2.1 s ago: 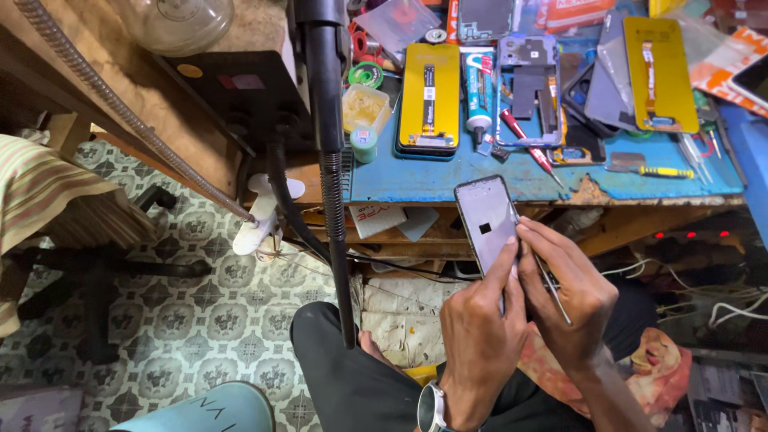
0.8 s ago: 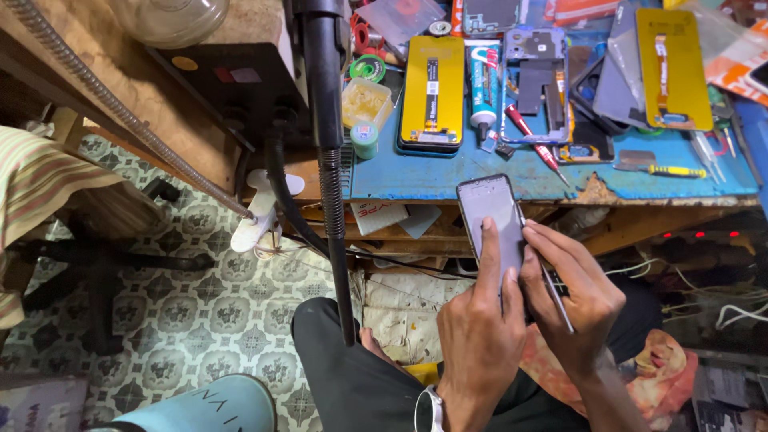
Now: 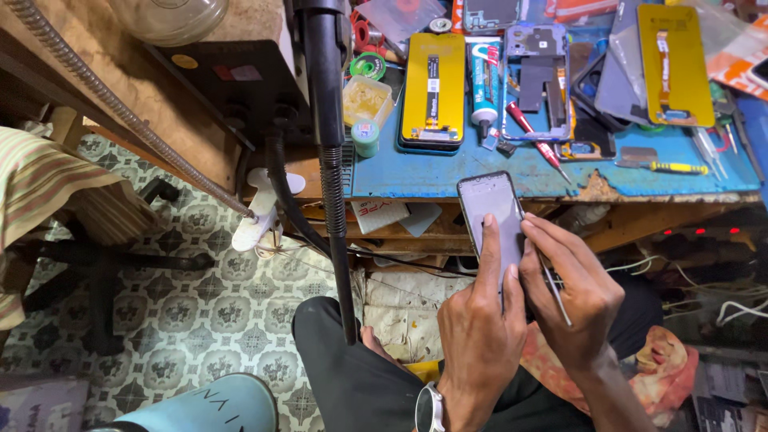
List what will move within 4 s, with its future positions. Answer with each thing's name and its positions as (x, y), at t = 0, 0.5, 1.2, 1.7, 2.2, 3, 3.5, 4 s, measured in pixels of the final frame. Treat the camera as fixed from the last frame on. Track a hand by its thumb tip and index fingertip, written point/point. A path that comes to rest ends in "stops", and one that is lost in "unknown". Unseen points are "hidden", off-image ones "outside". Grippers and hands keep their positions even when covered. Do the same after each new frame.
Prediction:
grey phone frame: (499, 236) (492, 243) (485, 253) (477, 252) (476, 260) (471, 274) stops
thin silver metal tool: (544, 266) (535, 262) (541, 168) (515, 174) stops
clear spray bottle: (583, 217) (583, 217) (583, 217) (583, 217) (564, 234) (501, 343) (493, 318) (510, 279)
left hand: (513, 272)/(486, 215) (507, 272)/(475, 218) (493, 276)/(460, 217) (484, 277)/(452, 220) (481, 285)/(450, 226) (478, 303)/(460, 236) (478, 300)/(455, 234) (477, 303)/(454, 239)
right hand: (527, 248)/(532, 224) (519, 241)/(522, 214) (558, 185)/(560, 172) (580, 230)/(611, 226) (546, 232)/(587, 205) (516, 283)/(542, 221) (504, 267)/(519, 218) (509, 251)/(530, 216)

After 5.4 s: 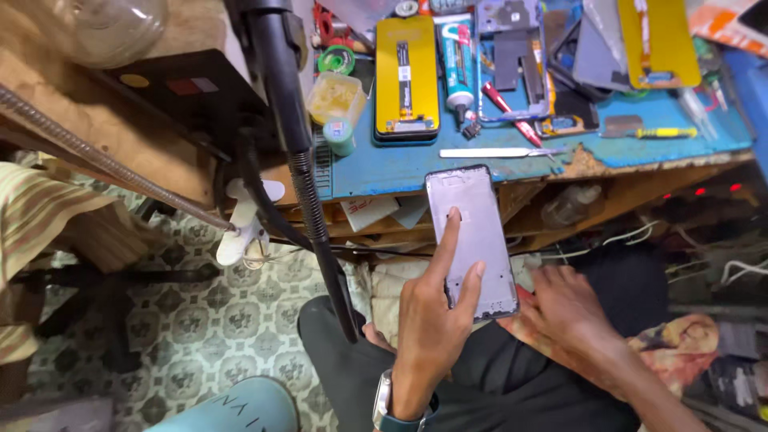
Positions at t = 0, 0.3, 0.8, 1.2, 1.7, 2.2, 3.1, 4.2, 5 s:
grey phone frame: (472, 242) (474, 248) (462, 251) (460, 251) (470, 245) (468, 246) (458, 246) stops
red patterned cloth: (618, 342) (622, 360) (557, 337) (497, 241) (501, 243) (505, 244) (510, 291) (508, 250) (460, 251)
left hand: (479, 267)/(449, 205) (482, 275)/(452, 210) (478, 277)/(444, 210) (477, 276)/(439, 207) (486, 274)/(453, 209) (486, 277)/(453, 215) (475, 267)/(446, 192) (470, 270)/(446, 197) (465, 281)/(445, 214)
right hand: (528, 307)/(533, 281) (540, 288)/(533, 287) (525, 212)/(528, 191) (507, 207)/(487, 173) (514, 218)/(496, 183) (519, 220)/(493, 190) (494, 215)/(469, 183) (481, 191)/(443, 165) (465, 203)/(445, 177)

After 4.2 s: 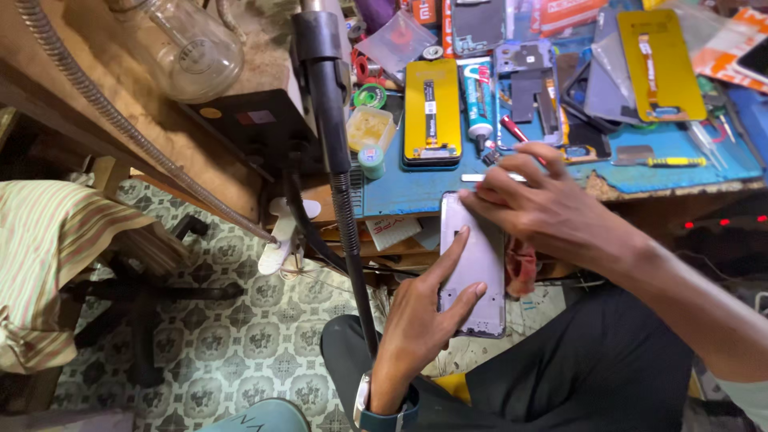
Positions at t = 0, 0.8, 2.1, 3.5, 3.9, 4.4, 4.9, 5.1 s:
grey phone frame: (473, 264) (472, 270) (457, 269) (482, 276) (490, 272) (488, 268) stops
red patterned cloth: (520, 264) (499, 257) (508, 244) (568, 266) (553, 290) (539, 283) (540, 282) (528, 280)
left hand: (485, 285)/(465, 220) (480, 297)/(463, 236) (470, 289)/(456, 222) (493, 297)/(468, 232) (501, 298)/(472, 238) (502, 294)/(470, 235) (500, 294)/(470, 236) (510, 297)/(476, 236)
right hand: (495, 217)/(462, 193) (481, 226)/(463, 202) (505, 217)/(479, 195) (595, 248)/(585, 236) (527, 212)/(525, 198) (530, 238)/(506, 210) (528, 246)/(508, 209) (526, 258)/(510, 223)

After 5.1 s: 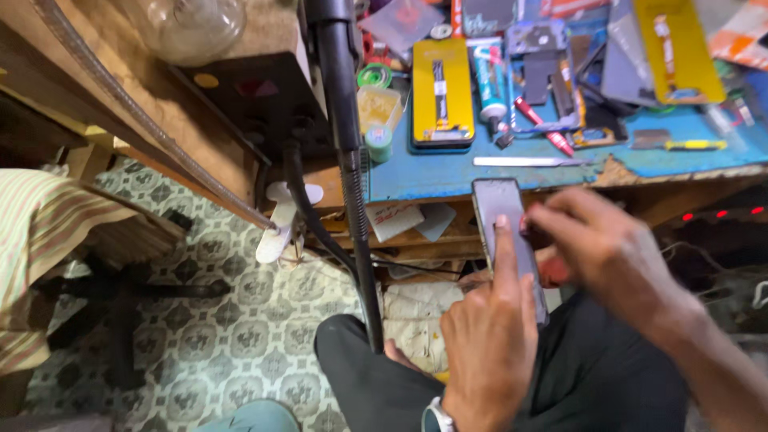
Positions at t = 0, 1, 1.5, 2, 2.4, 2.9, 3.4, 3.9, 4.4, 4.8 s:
grey phone frame: (509, 250) (496, 263) (492, 261) (492, 256) (494, 255) (494, 251) (500, 251) (501, 246) (501, 250) (494, 251)
red patterned cloth: (547, 264) (588, 317) (549, 287) (516, 262) (492, 243) (583, 272) (558, 259) (547, 274) (593, 295) (552, 268)
left hand: (529, 282)/(492, 218) (518, 281)/(481, 217) (509, 273)/(450, 204) (499, 283)/(458, 223) (502, 278)/(461, 221) (502, 275)/(458, 240) (509, 273)/(446, 213) (511, 268)/(451, 205) (506, 273)/(447, 210) (503, 273)/(441, 212)
right hand: (543, 242)/(528, 205) (587, 201)/(592, 189) (478, 203)/(479, 198) (474, 186)/(481, 186) (474, 244)/(483, 240) (606, 180)/(610, 165) (529, 183)/(539, 170) (559, 294)/(529, 246) (550, 207)/(534, 170) (534, 219)/(505, 174)

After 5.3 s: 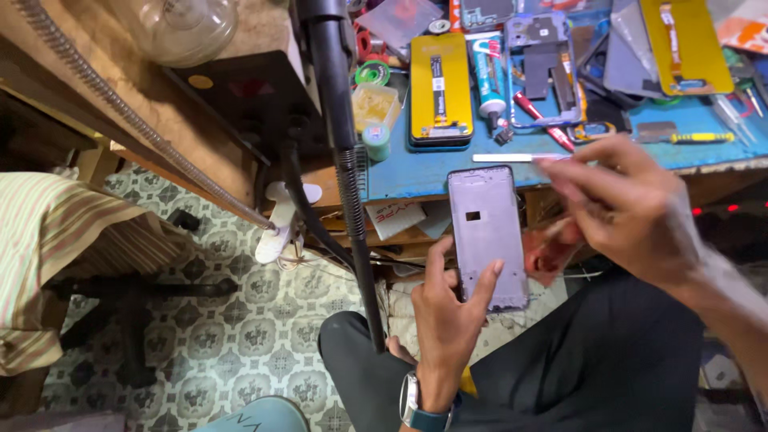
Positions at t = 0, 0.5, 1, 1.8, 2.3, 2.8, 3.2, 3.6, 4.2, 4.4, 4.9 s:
grey phone frame: (487, 238) (548, 270) (513, 287) (486, 263) (482, 264) (481, 262) (484, 261) (481, 264) (490, 261) stops
clear spray bottle: (601, 228) (601, 228) (601, 228) (601, 228) (601, 228) (601, 228) (601, 228) (601, 228) (601, 228) (601, 228) (619, 256)
red patterned cloth: (550, 250) (599, 308) (555, 386) (574, 319) (441, 230) (444, 197) (442, 236) (455, 196) (564, 336) (553, 263) (551, 248)
left hand: (499, 263)/(458, 233) (496, 287)/(475, 266) (504, 353)/(556, 264) (435, 237)/(509, 232) (438, 239)/(471, 213) (443, 237)/(489, 214) (440, 233)/(479, 210) (441, 238)/(485, 211) (441, 232)/(509, 228) (439, 241)/(503, 225) (438, 234)/(501, 213)
right hand: (545, 198)/(535, 161) (627, 270)/(619, 246) (555, 303)/(534, 306) (613, 273)/(621, 248) (452, 246)/(434, 220) (451, 215)/(452, 202) (454, 235)/(444, 220) (467, 216)/(459, 185) (576, 324)/(583, 297) (557, 228)/(562, 237) (574, 227)/(586, 210)

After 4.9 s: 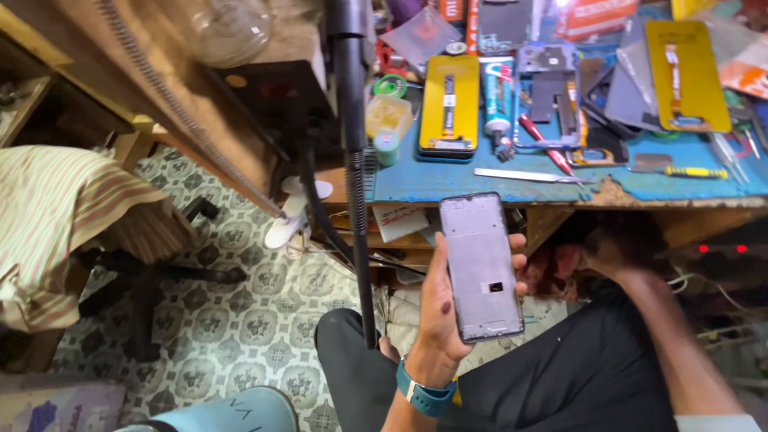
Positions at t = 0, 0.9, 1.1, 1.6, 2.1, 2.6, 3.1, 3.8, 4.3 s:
grey phone frame: (481, 266) (475, 286) (487, 312) (493, 378) (490, 373) (488, 368) (476, 273) (495, 266) (497, 268)
thin silver metal tool: (532, 176) (532, 176) (532, 176) (532, 176) (532, 176) (532, 176) (532, 176) (519, 174) (505, 164)
clear spray bottle: (608, 275) (642, 349) (628, 306) (570, 306) (587, 304) (599, 292) (596, 230) hidden hidden
red patterned cloth: (552, 266) (539, 275) (539, 275) (539, 275) (539, 275) (539, 275) (539, 275) (539, 275) hidden
left hand: (436, 235)/(497, 221) (434, 250)/(502, 251) (457, 271)/(519, 282) (485, 316)/(526, 374) (482, 312)/(523, 369) (477, 307)/(520, 357) (431, 249)/(486, 228) (449, 242)/(519, 233) (448, 241)/(508, 227)
right hand: (578, 249)/(591, 233) (624, 350)/(687, 275) (583, 322)/(615, 272) (590, 320)/(535, 301) (593, 323)/(546, 303) (583, 311)/(566, 279) (596, 238)/(608, 207) (560, 202)/(535, 178) (526, 168)/(530, 165)

